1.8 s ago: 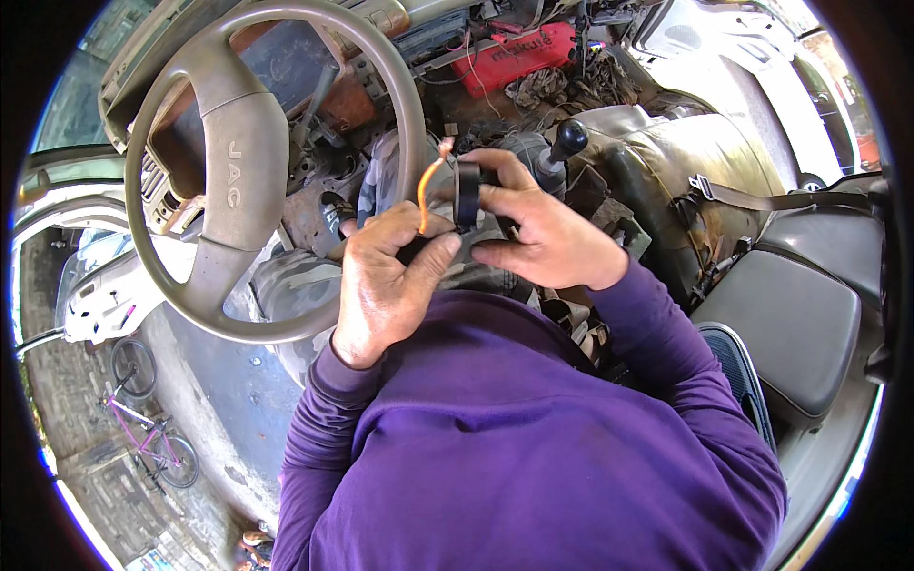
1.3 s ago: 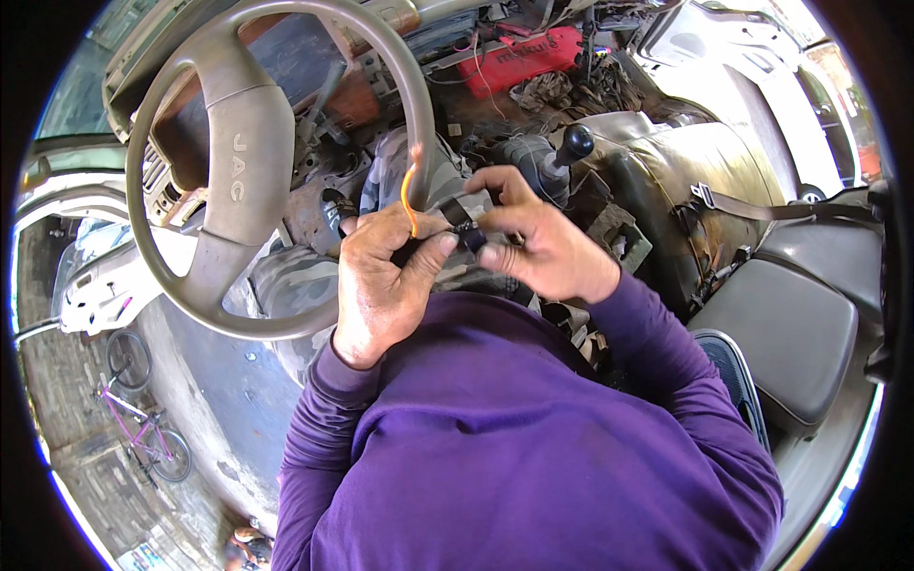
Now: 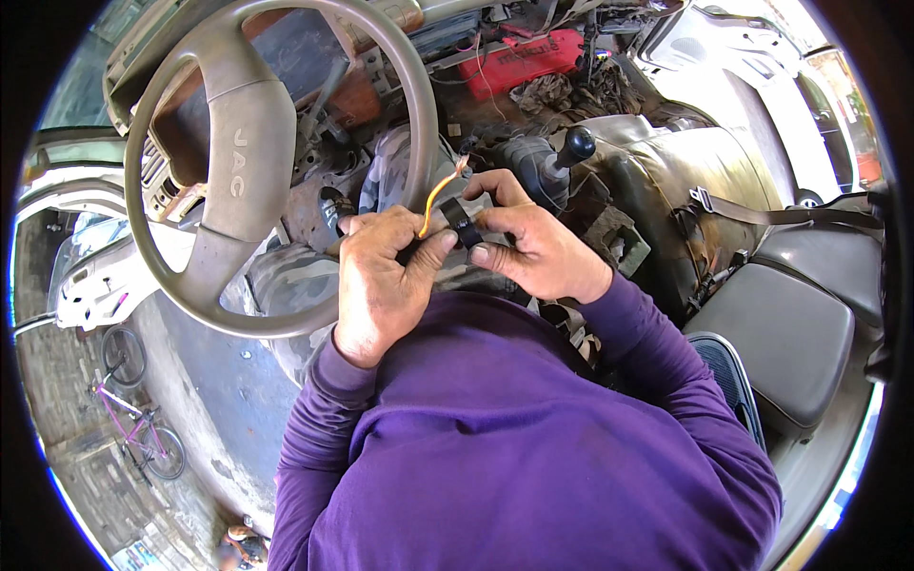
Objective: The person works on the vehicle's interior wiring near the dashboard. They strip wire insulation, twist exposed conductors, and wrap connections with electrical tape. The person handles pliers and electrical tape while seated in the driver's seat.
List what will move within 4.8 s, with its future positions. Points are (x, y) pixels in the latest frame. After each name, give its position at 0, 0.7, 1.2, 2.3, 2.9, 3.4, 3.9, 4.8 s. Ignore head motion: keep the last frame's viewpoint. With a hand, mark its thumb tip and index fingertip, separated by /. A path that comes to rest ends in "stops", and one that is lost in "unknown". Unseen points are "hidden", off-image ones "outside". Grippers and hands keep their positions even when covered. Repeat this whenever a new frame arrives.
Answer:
black electrical tape roll: (461, 224) (459, 209) (455, 209) (472, 222) (478, 248) (469, 245) (465, 233) (449, 213)
right hand: (469, 264)/(461, 239) (476, 262)/(464, 231) (465, 253)/(461, 225) (473, 259)/(483, 241) (481, 294)/(470, 262) (471, 291)/(484, 263) (463, 282)/(462, 251) (473, 291)/(466, 254)

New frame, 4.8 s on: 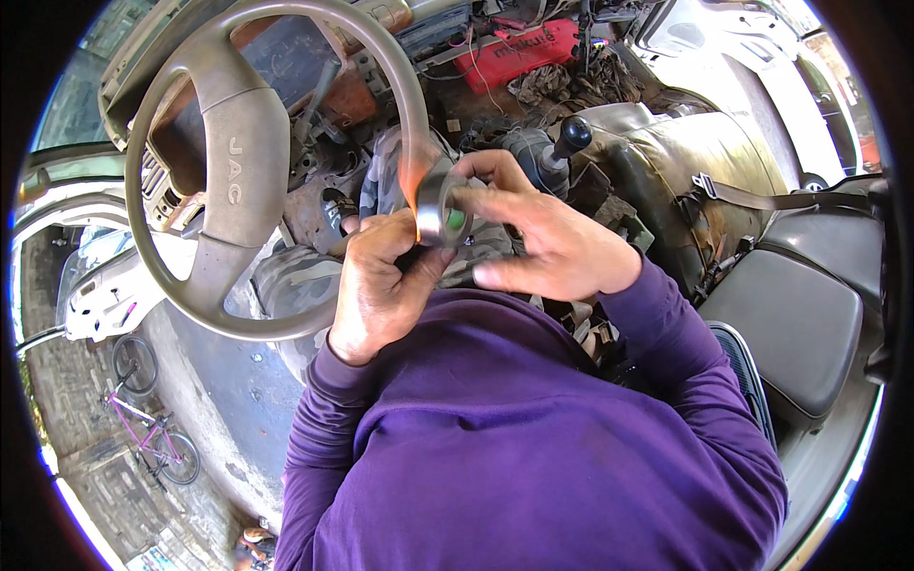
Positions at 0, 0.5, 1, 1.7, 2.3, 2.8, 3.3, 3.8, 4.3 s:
black electrical tape roll: (444, 210) (452, 213) (437, 214) (458, 236) (479, 222) (492, 201) (535, 390) (691, 205) (683, 209)
black relay with orange wire: (413, 254) (416, 254) (409, 254) (393, 249) (394, 246) (388, 180) (451, 110) (428, 186) (391, 211)
left hand: (441, 248)/(438, 240) (443, 251)/(442, 238) (442, 249)/(440, 238) (437, 248)/(431, 240) (441, 236)/(427, 205) (412, 175)/(419, 165) (471, 97)/(471, 92) (434, 183)/(443, 179) (442, 229)/(410, 207)
right hand: (471, 287)/(463, 250) (478, 259)/(443, 206) (475, 291)/(442, 240) (469, 282)/(468, 252) (474, 269)/(478, 238) (443, 244)/(459, 169) (520, 416)/(528, 363) (690, 206)/(712, 198) (434, 242)/(437, 208)

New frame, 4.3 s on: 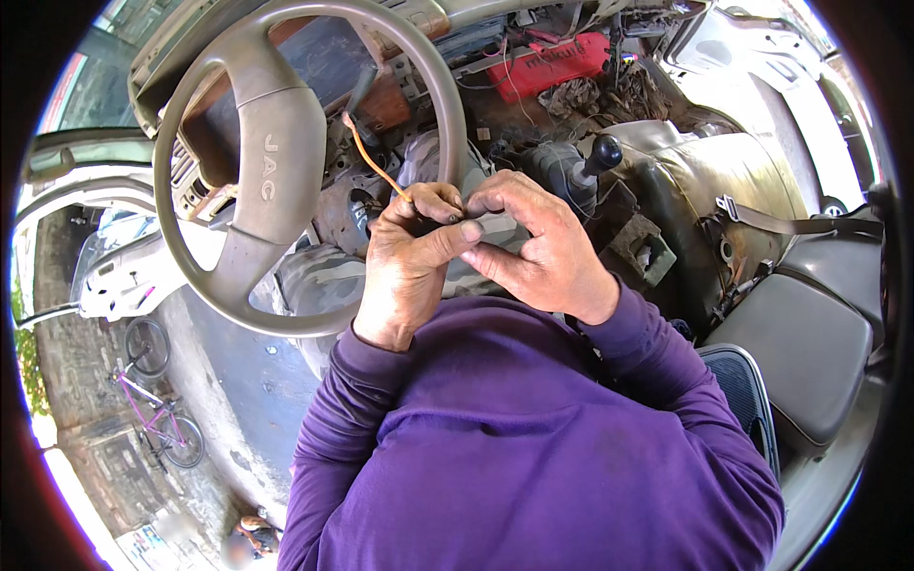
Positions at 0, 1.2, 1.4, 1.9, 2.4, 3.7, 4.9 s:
black relay with orange wire: (426, 218) (445, 224) (439, 219) (435, 218) (439, 222) (440, 230) (420, 226)
left hand: (475, 240)/(444, 216) (469, 237)/(446, 190) (466, 235)/(432, 187) (458, 234)/(425, 194) (461, 230)/(429, 190) (451, 241)/(437, 191) (392, 256)/(409, 190)
right hand: (466, 252)/(471, 219) (466, 229)/(459, 214) (462, 225)/(460, 212) (464, 222)/(459, 209) (471, 230)/(460, 215) (478, 234)/(472, 220) (488, 235)/(486, 220)

